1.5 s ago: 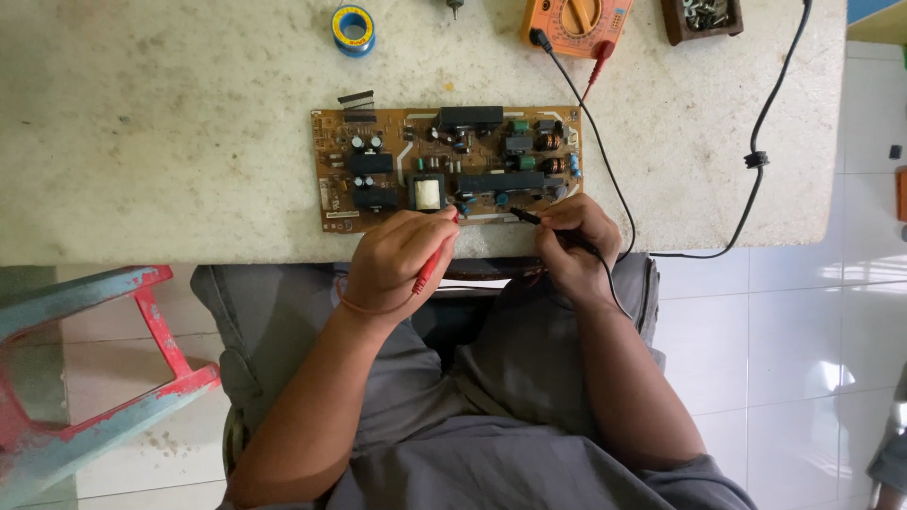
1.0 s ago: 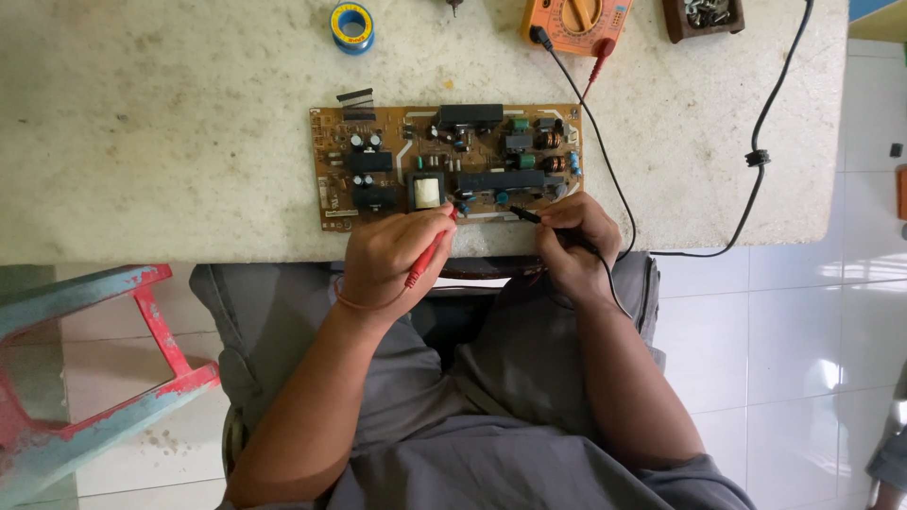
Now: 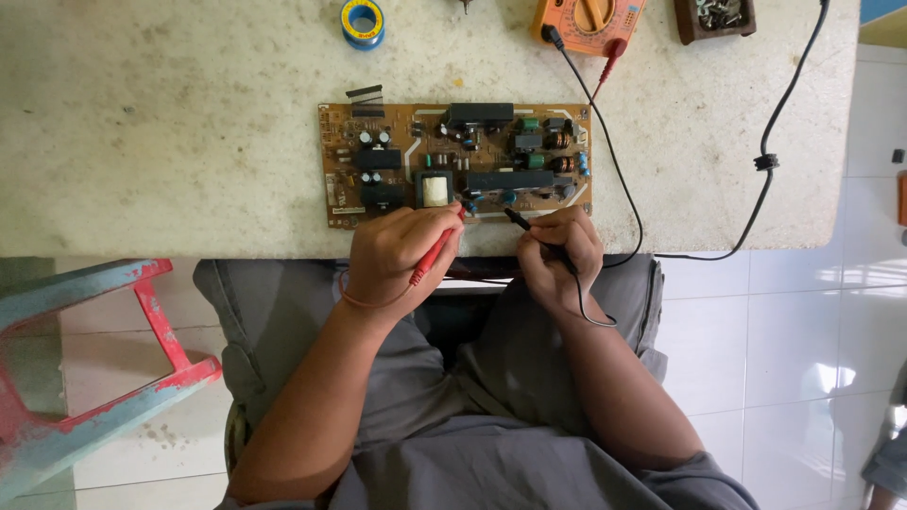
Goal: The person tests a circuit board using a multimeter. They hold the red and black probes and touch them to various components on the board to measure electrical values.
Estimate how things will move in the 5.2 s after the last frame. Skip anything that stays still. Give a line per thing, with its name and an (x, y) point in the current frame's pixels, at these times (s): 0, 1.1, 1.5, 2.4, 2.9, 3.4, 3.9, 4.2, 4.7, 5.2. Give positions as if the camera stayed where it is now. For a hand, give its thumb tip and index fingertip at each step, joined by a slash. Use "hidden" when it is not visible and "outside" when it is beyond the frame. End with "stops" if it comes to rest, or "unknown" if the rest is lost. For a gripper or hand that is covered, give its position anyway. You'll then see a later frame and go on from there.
red multimeter probe: (435, 249) (369, 230) (296, 248) (315, 249) (305, 242) (256, 206) (251, 216) (264, 212) stops
left hand: (458, 224)/(462, 225) (408, 207)/(405, 211) (338, 230)/(328, 227) (354, 232)/(345, 230) (348, 225)/(341, 225) (303, 191)/(286, 192) (292, 192)/(275, 197) (302, 191)/(288, 196) stops

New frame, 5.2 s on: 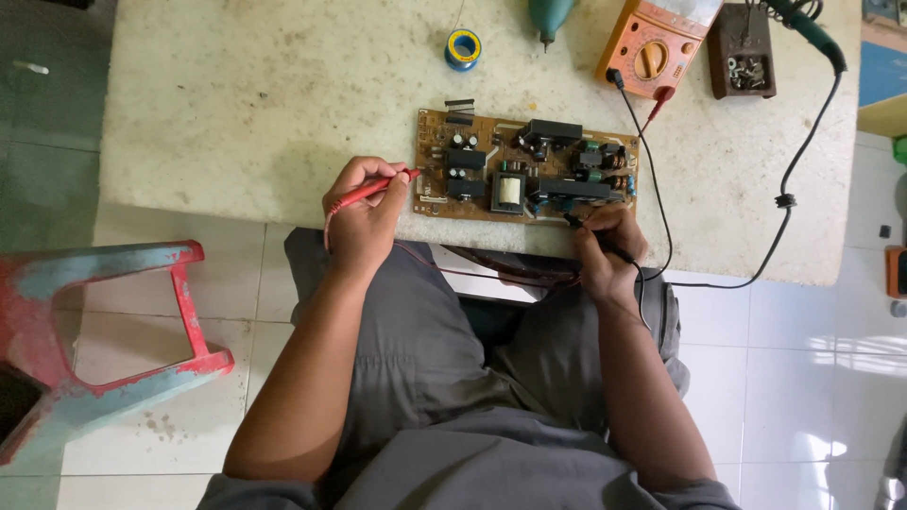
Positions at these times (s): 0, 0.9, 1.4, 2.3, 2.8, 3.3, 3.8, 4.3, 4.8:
black multimeter probe: (598, 237) (598, 236) (597, 235) (597, 237) (598, 237) (629, 165) (609, 169) (608, 167) (620, 167)
right hand: (584, 227)/(593, 229) (583, 228)/(592, 230) (585, 226)/(593, 230) (585, 226)/(593, 230) (586, 227)/(594, 231) (602, 162)/(610, 160) (594, 170)/(593, 165) (592, 167)/(589, 161) (599, 167)/(599, 163)

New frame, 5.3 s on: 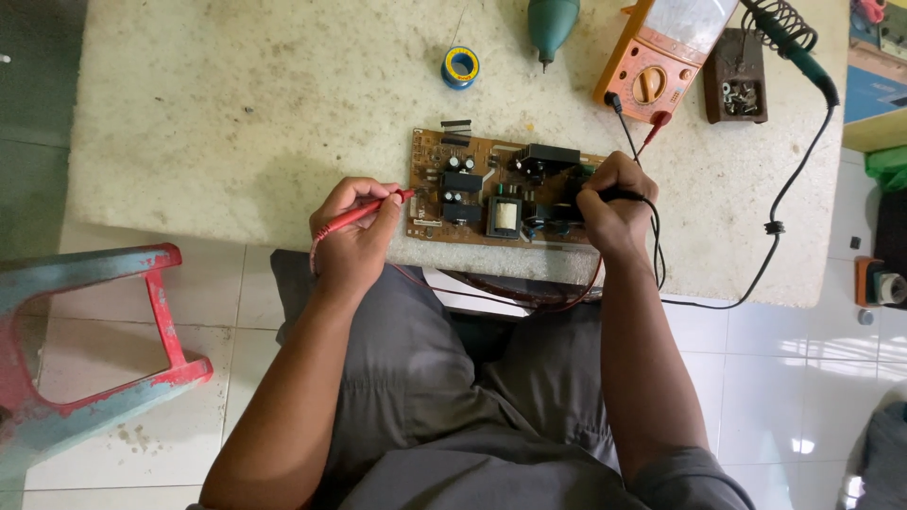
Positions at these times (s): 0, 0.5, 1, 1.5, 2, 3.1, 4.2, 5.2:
black multimeter probe: (611, 194) (610, 191) (614, 194) (612, 194) (615, 192) (600, 193) (627, 158) (627, 158)
right hand: (590, 195)/(594, 195) (589, 191)/(593, 195) (595, 194)/(601, 194) (593, 197)/(596, 197) (592, 195)/(594, 193) (591, 187)/(590, 183) (598, 164)/(601, 159) (596, 162)/(598, 157)

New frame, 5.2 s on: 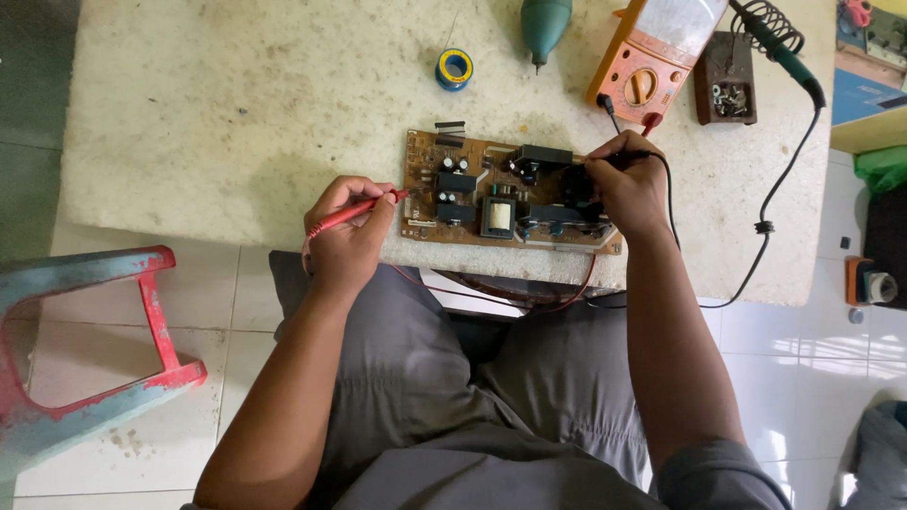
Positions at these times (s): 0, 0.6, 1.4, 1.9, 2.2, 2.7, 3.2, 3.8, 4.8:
black multimeter probe: (619, 159) (669, 244) (666, 241) stops
right hand: (589, 162)/(591, 157) (657, 240)/(673, 246) (647, 234)/(663, 242) stops

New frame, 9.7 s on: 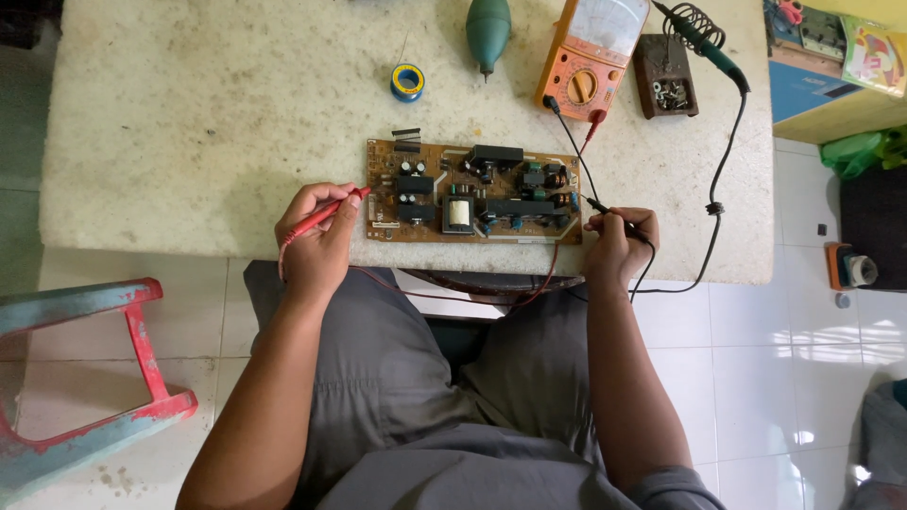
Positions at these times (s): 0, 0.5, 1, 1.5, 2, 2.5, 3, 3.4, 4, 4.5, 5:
black multimeter probe: (619, 221) (619, 221) (618, 221) (618, 221) (618, 219) (617, 218) (614, 249) (587, 252) stops
right hand: (608, 219)/(612, 218) (605, 217)/(611, 215) (605, 218)/(610, 216) (604, 218)/(610, 215) (604, 217)/(609, 213) (598, 216)/(606, 214) (598, 239)/(608, 245) (577, 242)/(580, 250) stops

